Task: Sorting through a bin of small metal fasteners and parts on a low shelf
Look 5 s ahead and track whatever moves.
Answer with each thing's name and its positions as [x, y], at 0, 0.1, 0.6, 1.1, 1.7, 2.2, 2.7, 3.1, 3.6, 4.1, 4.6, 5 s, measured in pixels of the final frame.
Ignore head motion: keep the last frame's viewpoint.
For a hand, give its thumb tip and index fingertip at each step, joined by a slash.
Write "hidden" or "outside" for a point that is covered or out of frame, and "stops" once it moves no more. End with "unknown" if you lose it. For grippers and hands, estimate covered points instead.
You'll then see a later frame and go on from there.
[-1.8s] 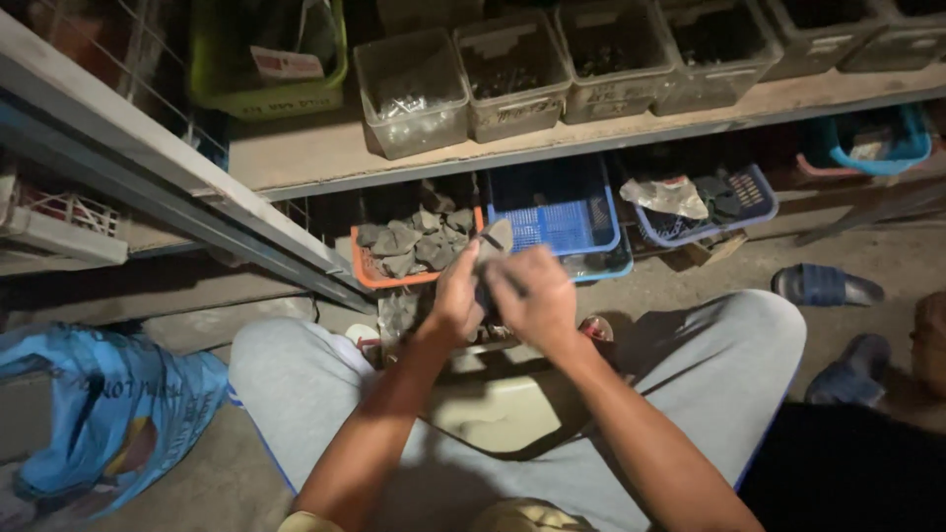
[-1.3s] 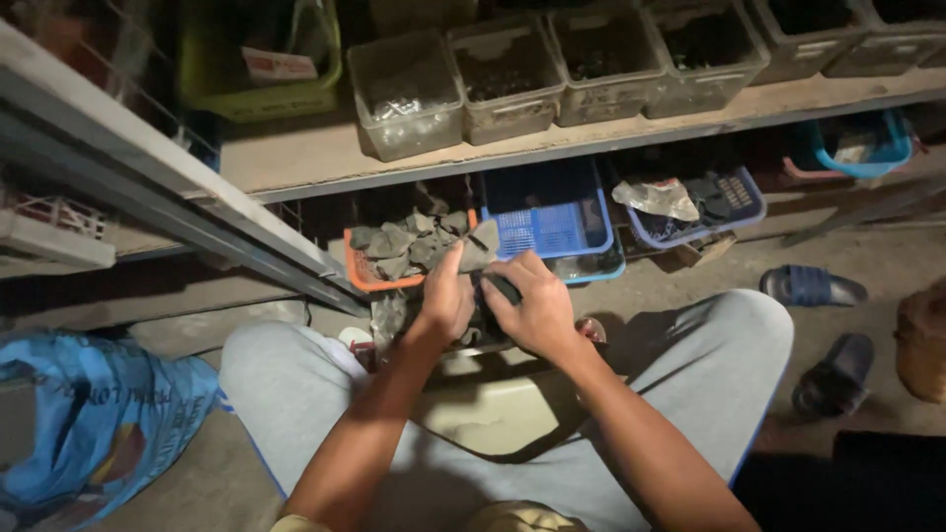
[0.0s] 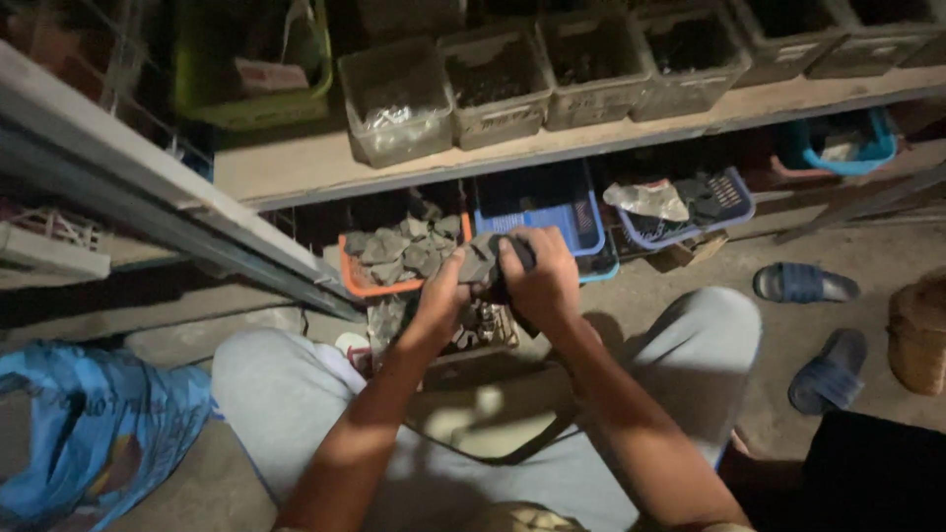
grey metal part: [479, 260] [478, 270] [478, 259] [481, 263] [480, 258] [481, 262] [476, 251] [479, 245] [479, 249] [482, 236] [477, 243] [505, 268]
black rag: [513, 263] [512, 277] [506, 270] [518, 273] [514, 265] [517, 266] [512, 274] [512, 255] [504, 270] [489, 280] [502, 281] [522, 288]
left hand: [476, 283]/[475, 245] [459, 244]/[467, 254] [466, 239]/[472, 248] [464, 237]/[480, 255] [459, 242]/[477, 264] [460, 242]/[471, 261] [453, 231]/[475, 243] [477, 277]/[464, 236] [462, 235]/[468, 249] [461, 239]/[473, 252] [465, 229]/[481, 237] [498, 267]/[510, 272]
right hand: [503, 247]/[513, 239] [499, 256]/[509, 245] [483, 267]/[494, 270] [496, 255]/[503, 253] [505, 238]/[515, 243] [511, 238]/[522, 241] [504, 249]/[513, 252] [491, 244]/[501, 242] [487, 256]/[493, 257] [471, 273]/[466, 262] [508, 253]/[511, 239] [511, 269]/[530, 240]

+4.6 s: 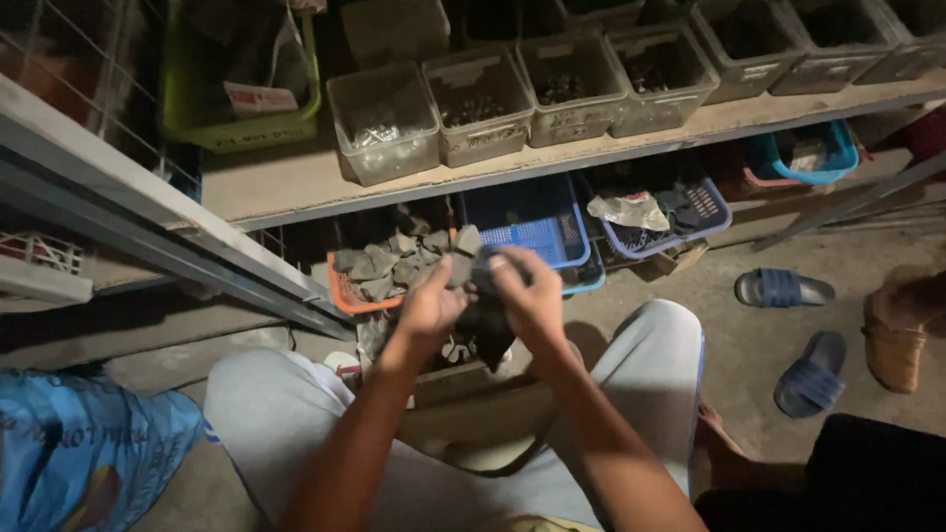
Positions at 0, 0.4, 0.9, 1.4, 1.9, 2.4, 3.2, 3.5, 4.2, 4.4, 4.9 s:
grey metal part: [463, 256] [491, 279] [471, 275] [474, 274] [476, 274] [471, 273] [470, 266] [467, 270] [464, 272] [465, 263] [480, 269]
black rag: [488, 293] [508, 298] [488, 295] [502, 283] [507, 275] [502, 279] [517, 269] [520, 266] [490, 280] [479, 285] [525, 266]
left hand: [451, 242]/[466, 250] [484, 278]/[496, 283] [479, 268]/[489, 272] [467, 272]/[478, 273] [480, 285]/[484, 269] [489, 284]/[481, 264] [484, 284]/[472, 250] [489, 288]/[475, 251] [462, 265]/[475, 242] stops
right hand: [493, 265]/[496, 251] [497, 280]/[514, 251] [479, 278]/[490, 267] [484, 270]/[496, 271] [493, 246]/[511, 256] [485, 264]/[505, 261] [507, 237]/[520, 238] [505, 251]/[503, 230] [484, 281]/[486, 261] [472, 282]/[472, 266] [521, 237]/[525, 225]

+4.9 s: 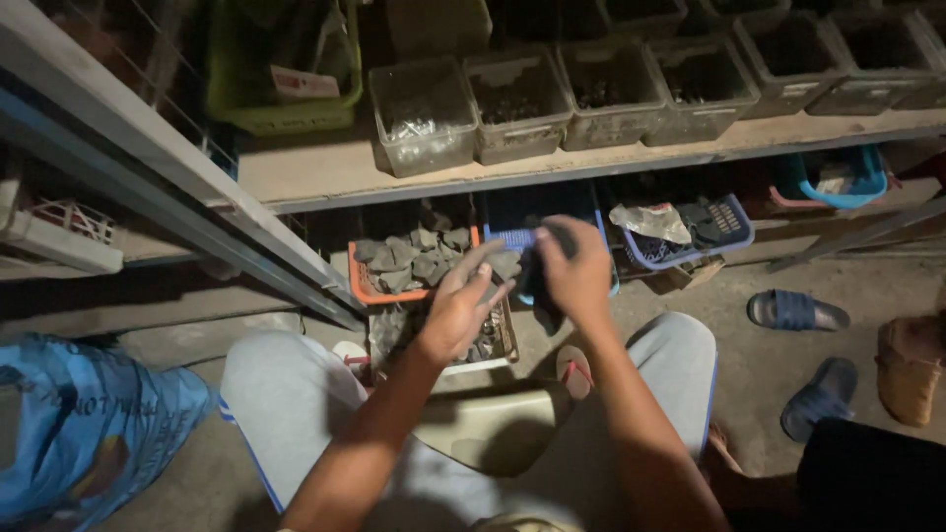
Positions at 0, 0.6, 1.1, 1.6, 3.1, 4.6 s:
grey metal part: [500, 266] [481, 276] [481, 275] [477, 264] [479, 254] [486, 256]
black rag: [544, 266] [500, 277] [500, 278] [503, 282] [497, 299] [502, 329]
left hand: [485, 262]/[498, 239] [485, 258]/[495, 241] [480, 257]/[485, 239] [464, 245]/[486, 230] [460, 237]/[475, 238] [471, 243]/[494, 248]
right hand: [541, 237]/[546, 225] [501, 271]/[514, 246] [496, 271]/[509, 246] [507, 280]/[515, 259] [484, 291]/[487, 269] [505, 288]/[493, 271]

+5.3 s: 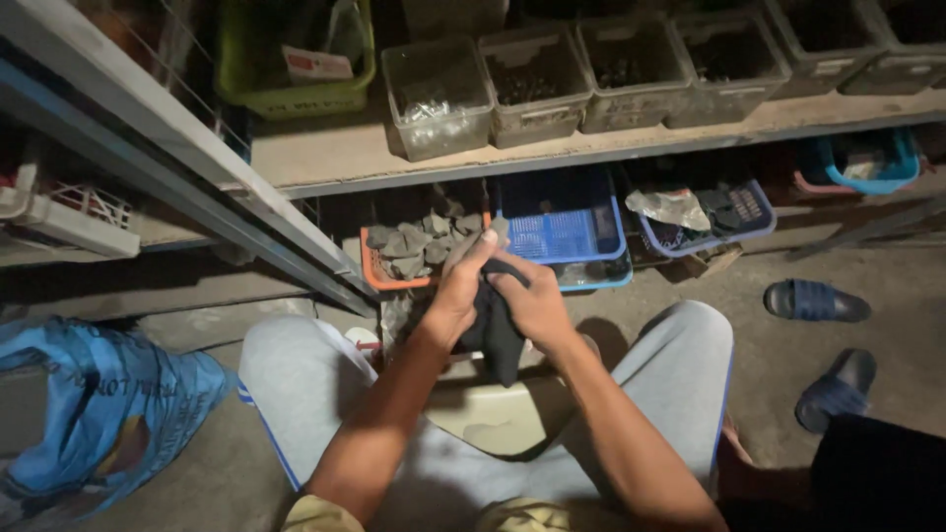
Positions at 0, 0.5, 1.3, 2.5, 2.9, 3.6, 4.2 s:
grey metal part: [495, 239] [486, 246] [484, 248] [482, 243] [488, 242] [486, 242] [475, 247]
black rag: [498, 318] [516, 284] [497, 276] [502, 288] [510, 274] [495, 299] [496, 295]
left hand: [493, 230]/[497, 229] [477, 220]/[494, 226] [473, 222]/[484, 222] [461, 227]/[491, 232] [475, 227]/[494, 234] [464, 233]/[482, 237] [466, 229]/[469, 235]
right hand: [495, 282]/[487, 261] [502, 274]/[508, 259] [489, 286]/[496, 266] [489, 274]/[487, 266] [495, 266]/[494, 258] [481, 300]/[481, 288] [495, 272]/[492, 266]

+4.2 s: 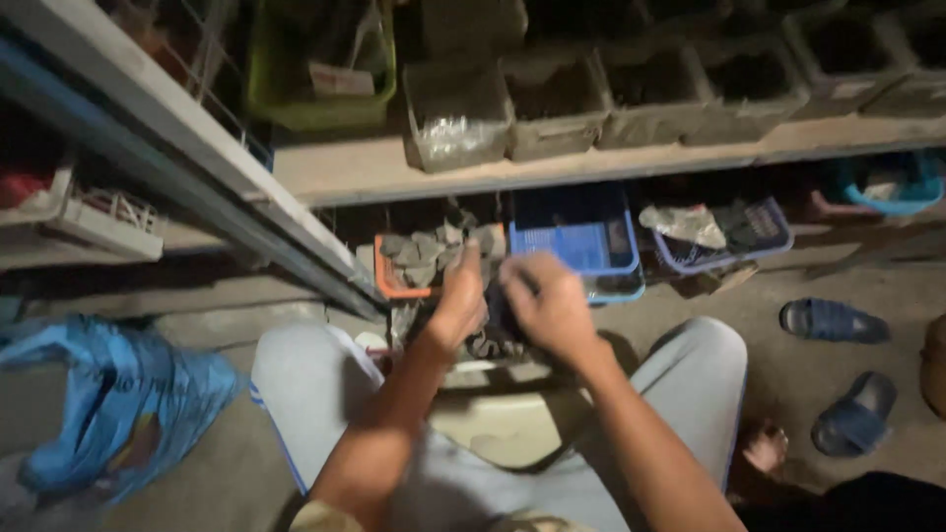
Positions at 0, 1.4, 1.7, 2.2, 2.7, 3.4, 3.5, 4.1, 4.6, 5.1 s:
grey metal part: [486, 254] [501, 257] [496, 258] [505, 262] [511, 258] [504, 258] [506, 259] [509, 260] [507, 245] [509, 254]
black rag: [507, 303] [517, 280] [521, 291] [539, 307] [523, 312] [516, 315] [521, 313] [547, 316] [533, 300] [531, 301]
left hand: [478, 236]/[480, 242] [492, 243]/[498, 252] [485, 241]/[489, 246] [494, 239]/[515, 258] [515, 251]/[507, 246] [506, 252]/[509, 241] [515, 263]/[510, 244] [511, 256]/[503, 236] [504, 249]/[503, 231] [500, 248]/[512, 245]
right hand: [507, 280]/[503, 273] [513, 267]/[511, 261] [510, 275]/[503, 270] [520, 278]/[520, 268] [534, 268]/[533, 257] [517, 281]/[520, 269] [531, 273]/[531, 261] [542, 280]/[543, 269] [540, 261]/[537, 246] [528, 276]/[519, 256]

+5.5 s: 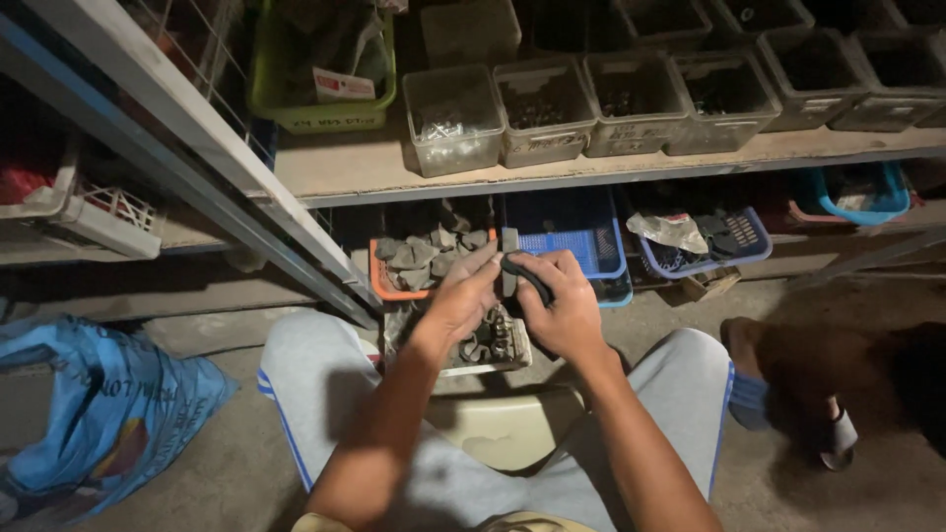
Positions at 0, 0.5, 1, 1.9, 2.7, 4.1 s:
grey metal part: [507, 259] [507, 259] [507, 261] [501, 255] [511, 261] [526, 276]
black rag: [529, 285] [518, 289] [519, 288] [544, 308] [542, 321] [534, 336]
left hand: [502, 255]/[506, 237] [509, 266]/[518, 237] [511, 257]/[515, 248] [502, 251]/[500, 236] [510, 259]/[507, 254] [523, 269]/[509, 255]
right hand: [519, 284]/[512, 259] [519, 293]/[504, 274] [525, 297]/[513, 277] [532, 285]/[537, 272] [556, 265]/[541, 258] [541, 278]/[546, 303]

